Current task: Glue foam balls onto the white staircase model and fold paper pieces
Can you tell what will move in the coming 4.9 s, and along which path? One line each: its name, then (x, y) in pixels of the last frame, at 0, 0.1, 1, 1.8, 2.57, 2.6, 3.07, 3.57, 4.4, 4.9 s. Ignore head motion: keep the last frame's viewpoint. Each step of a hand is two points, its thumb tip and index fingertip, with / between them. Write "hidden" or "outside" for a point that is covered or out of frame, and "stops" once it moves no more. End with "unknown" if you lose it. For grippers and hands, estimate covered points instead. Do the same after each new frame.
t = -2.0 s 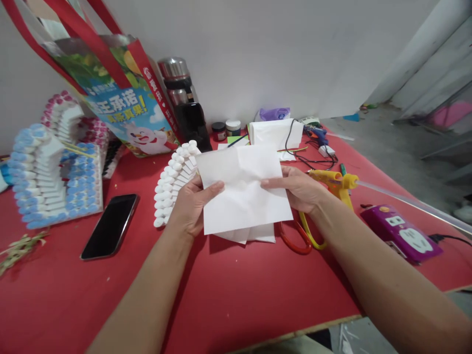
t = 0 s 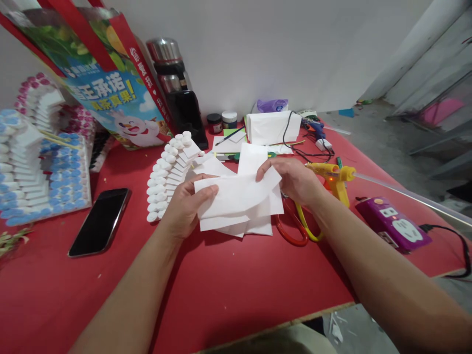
white paper sheet: (239, 199) (239, 200) (239, 185) (243, 183) (240, 218) (240, 218) (243, 206) (241, 195) (227, 180) (237, 182)
red and yellow handled scissors: (296, 216) (296, 216) (296, 216) (296, 216) (296, 216) (296, 216) (296, 216) (296, 216) (313, 203) (289, 222)
left hand: (222, 188)/(216, 186) (221, 187)/(212, 190) (225, 185)/(223, 173) (223, 187)/(223, 180) (239, 206)/(250, 217) (244, 211)/(253, 223) (246, 216)/(244, 225) (244, 209)/(241, 220) (231, 189)/(231, 197) (239, 189)/(237, 201)

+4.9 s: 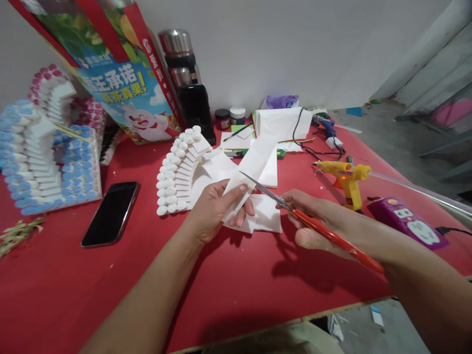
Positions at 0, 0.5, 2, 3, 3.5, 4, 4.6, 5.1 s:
white paper sheet: (249, 177) (251, 178) (224, 180) hidden hidden hidden hidden hidden
white paper sheet: hidden hidden hidden (297, 121) (247, 157) (247, 192) (255, 184) (262, 184)
red and yellow handled scissors: (305, 218) (294, 214) (309, 200) (315, 212) stops
left hand: (252, 184)/(249, 196) (254, 186)/(252, 199) (235, 177)/(214, 142) (253, 196)/(246, 154) (256, 196)/(233, 147) (234, 187)/(236, 188) (235, 183)/(236, 173) (230, 182)/(236, 177)
right hand: (290, 245)/(285, 220) (277, 236)/(276, 217) (303, 196)/(320, 200) (327, 114)/(319, 122) (275, 145)/(263, 158) unknown

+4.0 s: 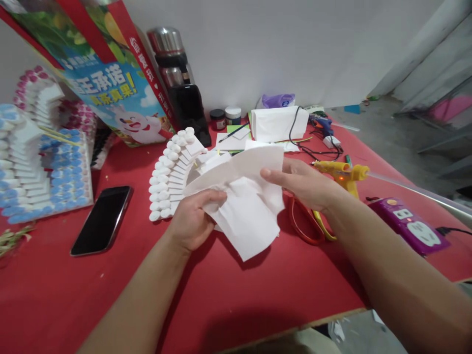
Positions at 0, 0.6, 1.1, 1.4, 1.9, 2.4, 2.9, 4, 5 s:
white paper sheet: (242, 197) (250, 187) (257, 188) (260, 202) (259, 197) (245, 186) (248, 182) (260, 206) (257, 213)
left hand: (228, 191)/(231, 192) (229, 187)/(230, 176) (224, 187)/(230, 181) (214, 193)/(227, 196) (237, 196)/(231, 174) (231, 189)/(227, 179) (232, 187)/(234, 180) (242, 193)/(243, 205) (266, 223)/(265, 233)

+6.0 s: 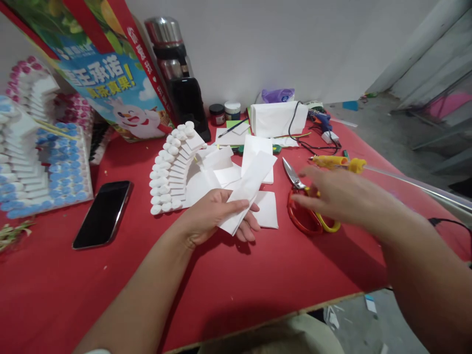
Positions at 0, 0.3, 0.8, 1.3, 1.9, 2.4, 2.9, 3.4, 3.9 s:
white paper sheet: (248, 192) (246, 186) (236, 171) (247, 178) (248, 179) (246, 183) (215, 179) (173, 198) (173, 198)
red and yellow handled scissors: (304, 197) (308, 194) (325, 202) (303, 209) (297, 207) (295, 205) (305, 187) (305, 190) (304, 208)
left hand: (254, 202)/(258, 211) (252, 195)/(256, 199) (244, 182)/(251, 186) (253, 190)/(258, 200) (254, 193)/(253, 210) (253, 193)/(253, 211) (224, 163)/(224, 153) (240, 186)/(246, 159) (238, 193)/(236, 179)

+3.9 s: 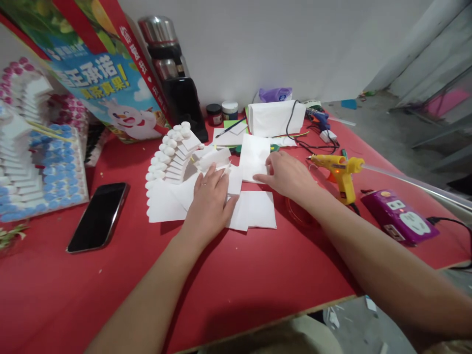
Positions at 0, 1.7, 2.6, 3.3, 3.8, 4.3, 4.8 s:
white paper sheet: (254, 157) hidden (237, 187) (250, 181) (259, 195) (260, 191) (246, 182)
right hand: (256, 175)/(268, 166) (272, 144)/(265, 157) (266, 176)/(273, 173) (276, 168)/(273, 166) (282, 164)/(280, 163) (279, 151)/(277, 161) (270, 168)/(272, 162)

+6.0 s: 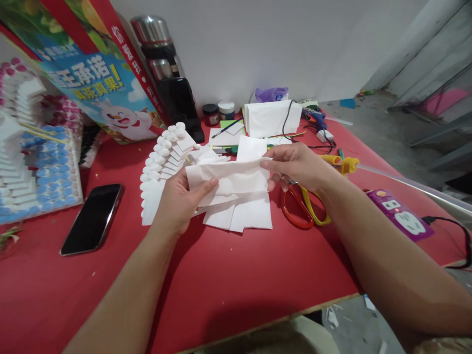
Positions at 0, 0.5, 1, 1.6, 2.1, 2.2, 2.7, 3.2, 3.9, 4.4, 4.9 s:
white paper sheet: (230, 181) (233, 178) (232, 176) (233, 177) (233, 177) (233, 176) (235, 175) (235, 169) (237, 168) (230, 166) (227, 165)
left hand: (221, 181)/(212, 170) (219, 178)/(215, 172) (218, 176)/(213, 169) (215, 175)/(214, 170) (214, 175)/(212, 171) (213, 175)/(212, 172) (216, 177)/(208, 175) (200, 164)/(202, 168) (208, 169)/(209, 174) (206, 170)/(199, 173) (203, 169)/(195, 172)
right hand: (258, 164)/(263, 167) (263, 163)/(269, 168) (263, 164)/(268, 169) (263, 163)/(269, 167) (261, 173)/(265, 170) (261, 179)/(265, 172) (259, 173)/(273, 172) (259, 166)/(257, 154) (261, 165)/(260, 155) (265, 164)/(256, 158) (267, 174)/(254, 153)

